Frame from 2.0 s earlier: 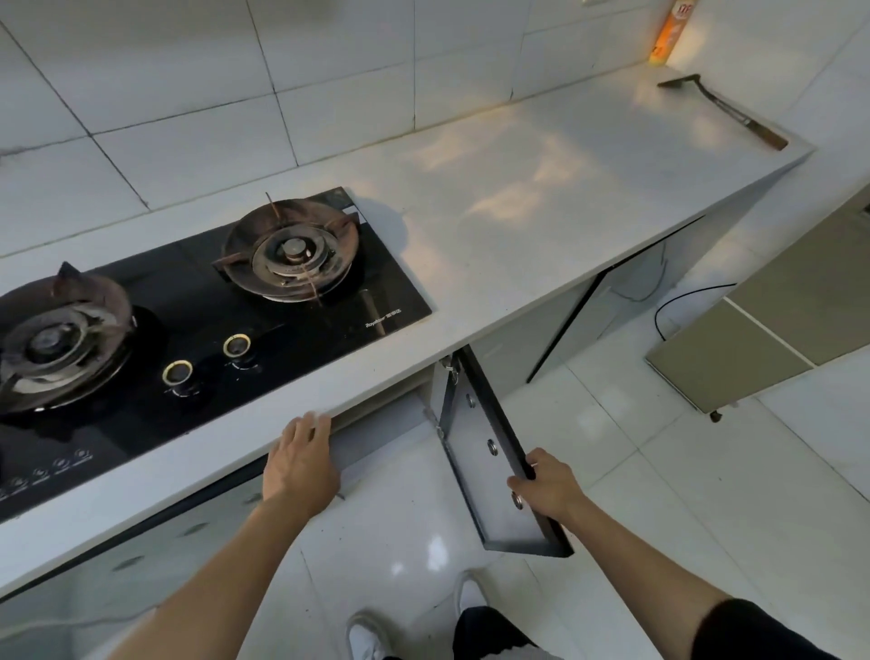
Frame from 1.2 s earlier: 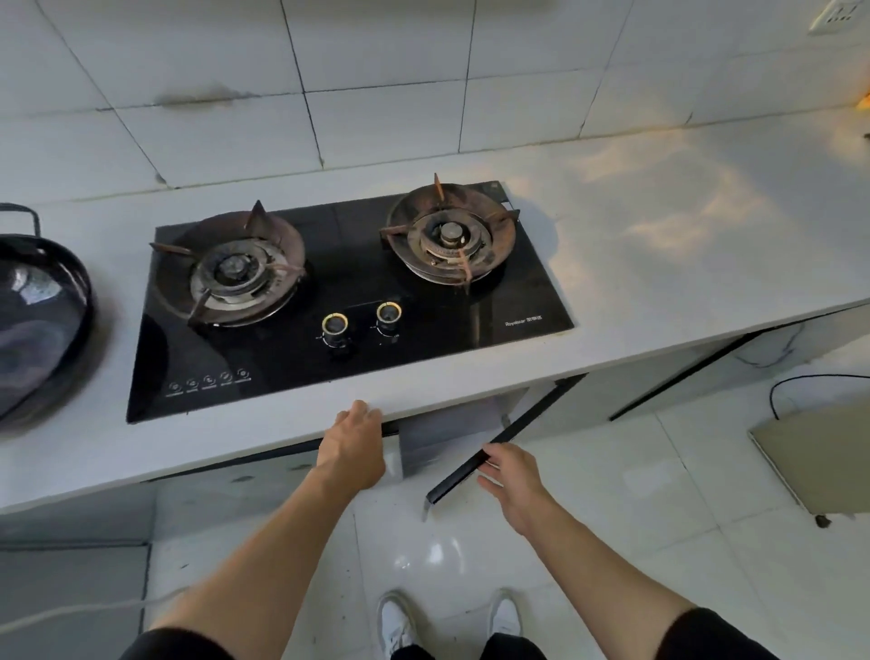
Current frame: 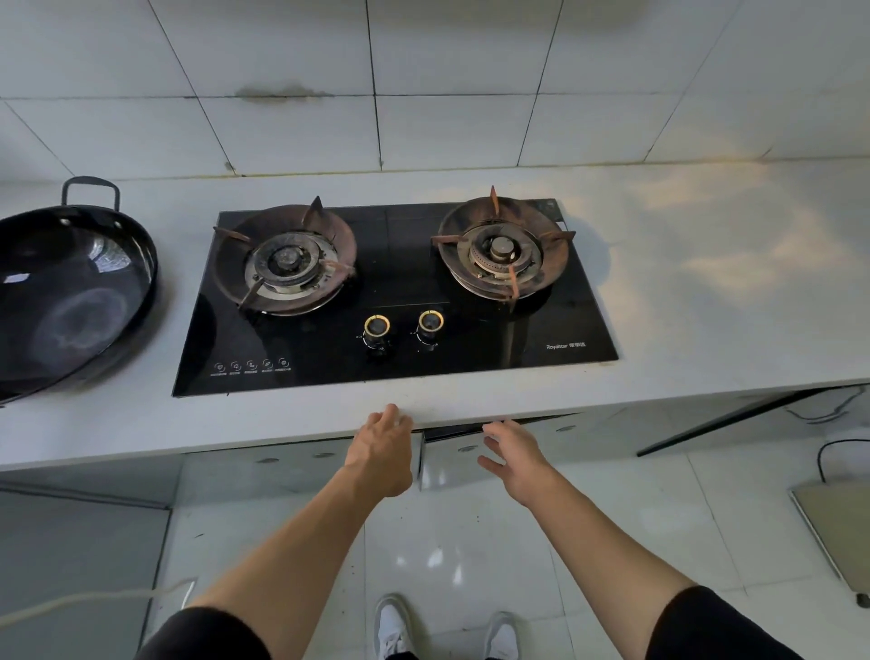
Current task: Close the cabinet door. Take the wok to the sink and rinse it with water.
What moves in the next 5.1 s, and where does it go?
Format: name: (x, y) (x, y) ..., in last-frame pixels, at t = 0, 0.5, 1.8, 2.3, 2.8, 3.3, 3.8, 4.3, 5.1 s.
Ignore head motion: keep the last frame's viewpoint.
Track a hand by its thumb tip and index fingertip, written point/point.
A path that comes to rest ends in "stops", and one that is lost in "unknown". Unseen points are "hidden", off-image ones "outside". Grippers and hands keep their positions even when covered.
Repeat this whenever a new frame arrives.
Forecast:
dark-edged glossy cabinet door: (492, 450) (440, 588) (440, 588) hidden hidden hidden hidden hidden hidden
black wok with long handle: (57, 299) (57, 299) (57, 299) (57, 299) (57, 299) (57, 299) (74, 312) (68, 335) (85, 355)
left hand: (389, 459)/(405, 429) (388, 425)/(384, 398) (99, 422)/(57, 378) outside outside outside outside outside outside
right hand: (485, 431)/(483, 427) (474, 406)/(487, 375) (276, 341)/(274, 281) (65, 329)/(67, 265) (17, 253)/(19, 203) outside (9, 288)/(10, 252) (30, 285)/(29, 251) (131, 228)/(48, 217)

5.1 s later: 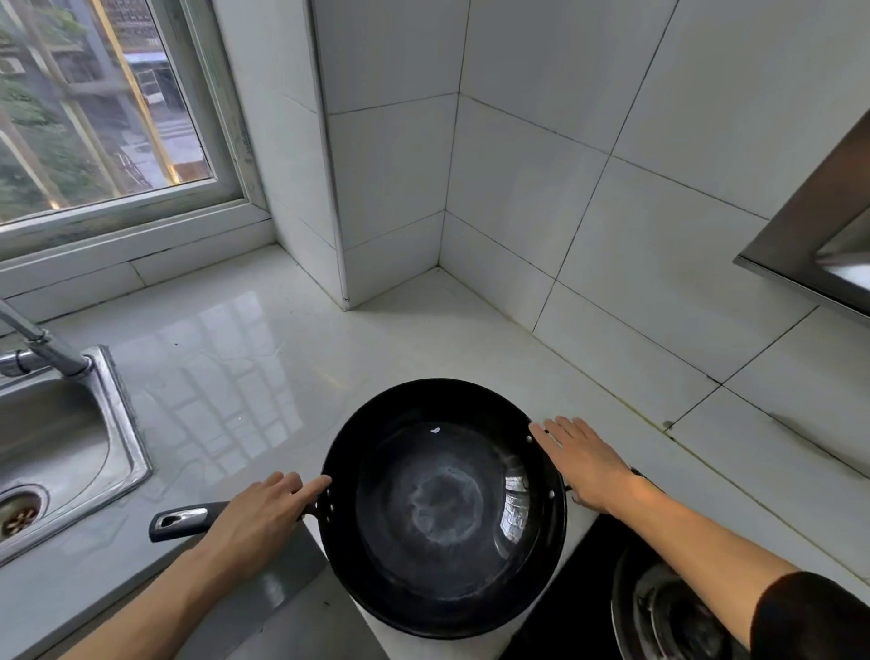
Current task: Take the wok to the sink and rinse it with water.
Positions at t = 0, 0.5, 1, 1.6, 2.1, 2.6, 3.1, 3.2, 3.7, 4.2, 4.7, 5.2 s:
black wok with long handle: (442, 506) (444, 506) (331, 504) (84, 580) outside outside outside outside outside outside outside outside
chrome faucet lever: (7, 363) (7, 363) (7, 363) (7, 363) (7, 363) (7, 363) (7, 363) (7, 363) (7, 363) (7, 363) outside outside
left hand: (289, 530)/(328, 485) (263, 542)/(313, 509) (66, 595)/(153, 534) outside outside outside outside outside outside outside outside outside
right hand: (581, 473)/(534, 417) (573, 488)/(527, 437) (473, 475)/(420, 425) (254, 487)/(190, 452) (141, 442)/(76, 424) (76, 429)/(15, 409) (37, 421)/outside (34, 427)/outside (44, 420)/(8, 407) (48, 415)/(16, 406) outside outside

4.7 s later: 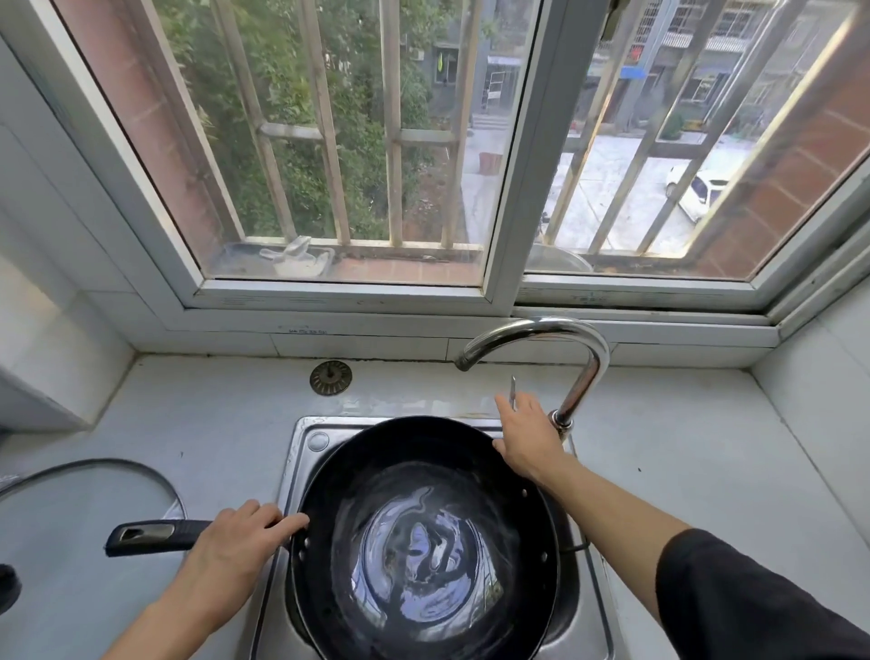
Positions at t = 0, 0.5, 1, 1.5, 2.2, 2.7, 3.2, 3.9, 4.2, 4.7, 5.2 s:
black wok with long handle: (426, 547) (426, 547) (426, 547) (427, 546) (422, 556) (424, 560) (443, 574) (499, 565) (507, 552) (505, 543) (531, 549)
chrome faucet lever: (514, 400) (511, 397) (502, 401) (501, 398) (505, 420) stops
left hand: (242, 557)/(300, 534) (223, 579)/(298, 532) (223, 584)/(296, 534) (227, 581)/(298, 534) (216, 586)/(291, 522) (226, 586)/(286, 526) (226, 587)/(302, 520) (309, 527)/(364, 483) (328, 502)/(377, 465) (344, 482)/(381, 449) (370, 477)/(405, 445)
right hand: (499, 439)/(501, 408) (522, 431)/(503, 412) (517, 433)/(498, 412) (516, 432)/(496, 405) (575, 575)/(533, 483) (564, 555)/(530, 492) (610, 573)/(554, 508) (709, 603)/(636, 522) (723, 612)/(654, 521) (719, 620)/(655, 511) outside/(694, 546)

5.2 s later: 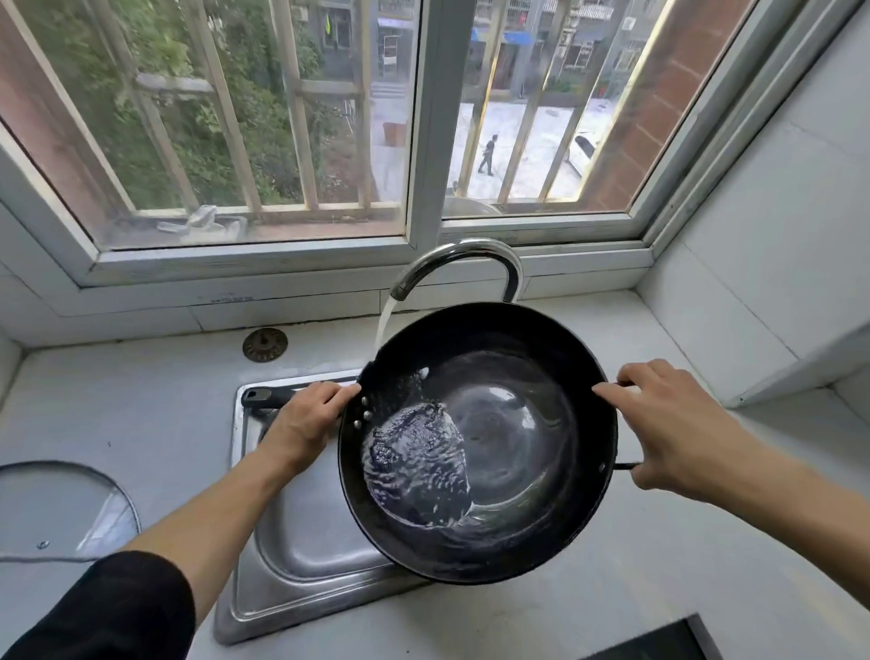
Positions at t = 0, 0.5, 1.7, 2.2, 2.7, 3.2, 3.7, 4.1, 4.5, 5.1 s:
black wok with long handle: (477, 444) (464, 434) (410, 370) (383, 362) (341, 354) (296, 348) (271, 367) (272, 389) (268, 428) (295, 486)
left hand: (323, 424)/(353, 387) (313, 404)/(333, 378) (247, 366)/(267, 348) (202, 362)/(228, 342) (148, 357)/(173, 341) (80, 352)/(113, 338) (39, 373)/(71, 353) (21, 410)/(70, 379) outside/(51, 425) (50, 524)/(83, 501)
right hand: (644, 472)/(599, 404) (634, 498)/(597, 413) (549, 427)/(531, 364) (510, 414)/(503, 361) (467, 395)/(464, 349) (428, 395)/(426, 341) (406, 404)/(403, 348) (414, 410)/(401, 358) (410, 436)/(393, 379) (441, 464)/(407, 408)

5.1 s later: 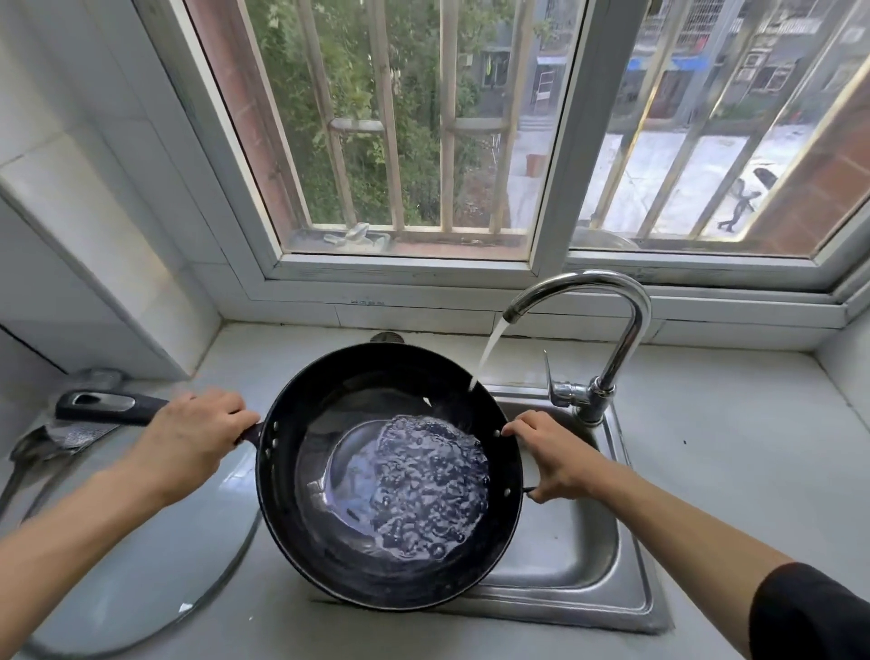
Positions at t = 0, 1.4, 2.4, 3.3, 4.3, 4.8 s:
black wok with long handle: (389, 476) (481, 526) (474, 523) (456, 489) (469, 460) (476, 442)
left hand: (216, 452)/(239, 440) (327, 486)/(348, 482) (325, 489)/(341, 485) (303, 486)/(317, 465) (323, 474)/(330, 459) (341, 453)/(347, 442)
right hand: (529, 497)/(503, 431) (658, 552)/(615, 483) (665, 517)/(635, 486) (632, 479)/(616, 445) (655, 449)/(599, 394) (636, 438)/(593, 381)

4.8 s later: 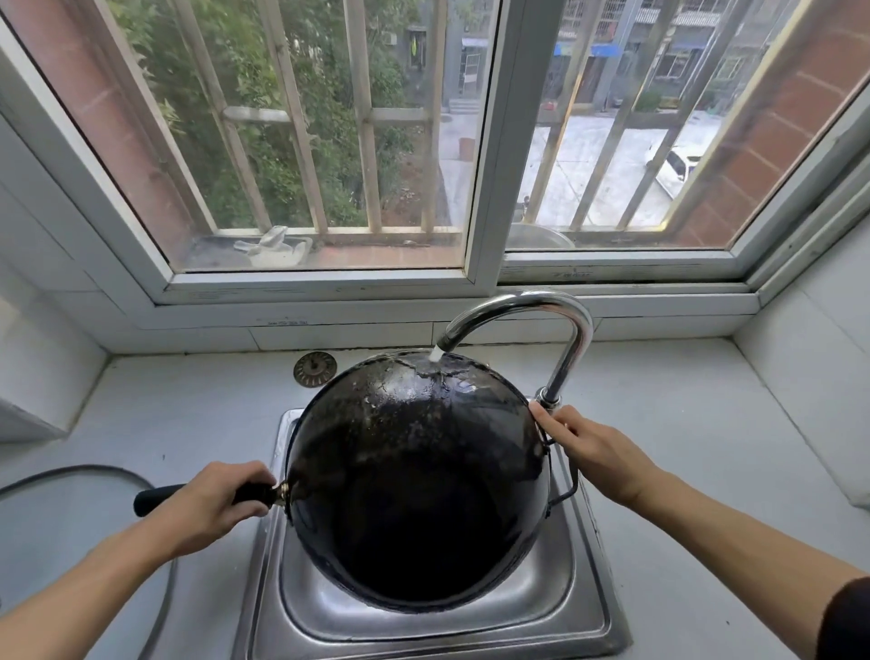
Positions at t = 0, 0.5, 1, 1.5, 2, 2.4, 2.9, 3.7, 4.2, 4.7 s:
black wok with long handle: (419, 480) (416, 466) (438, 455) (455, 450) (429, 451) (389, 460) (374, 468) (456, 465) (439, 477) (404, 495)
left hand: (263, 514)/(269, 499) (267, 494)/(273, 477) (289, 463)/(296, 446) (305, 442)/(311, 428) (276, 464)/(283, 451) (231, 499)/(242, 483) (212, 516)/(223, 499) (307, 456)/(318, 431) (287, 489)/(287, 462) (246, 510)/(252, 487)
right hand: (584, 452)/(538, 399) (580, 439)/(535, 398) (597, 449)/(556, 399) (613, 465)/(574, 409) (587, 443)/(549, 394) (543, 426)/(503, 381) (525, 426)/(485, 383) (608, 460)/(576, 408) (605, 462)/(562, 408) (555, 457)/(517, 413)

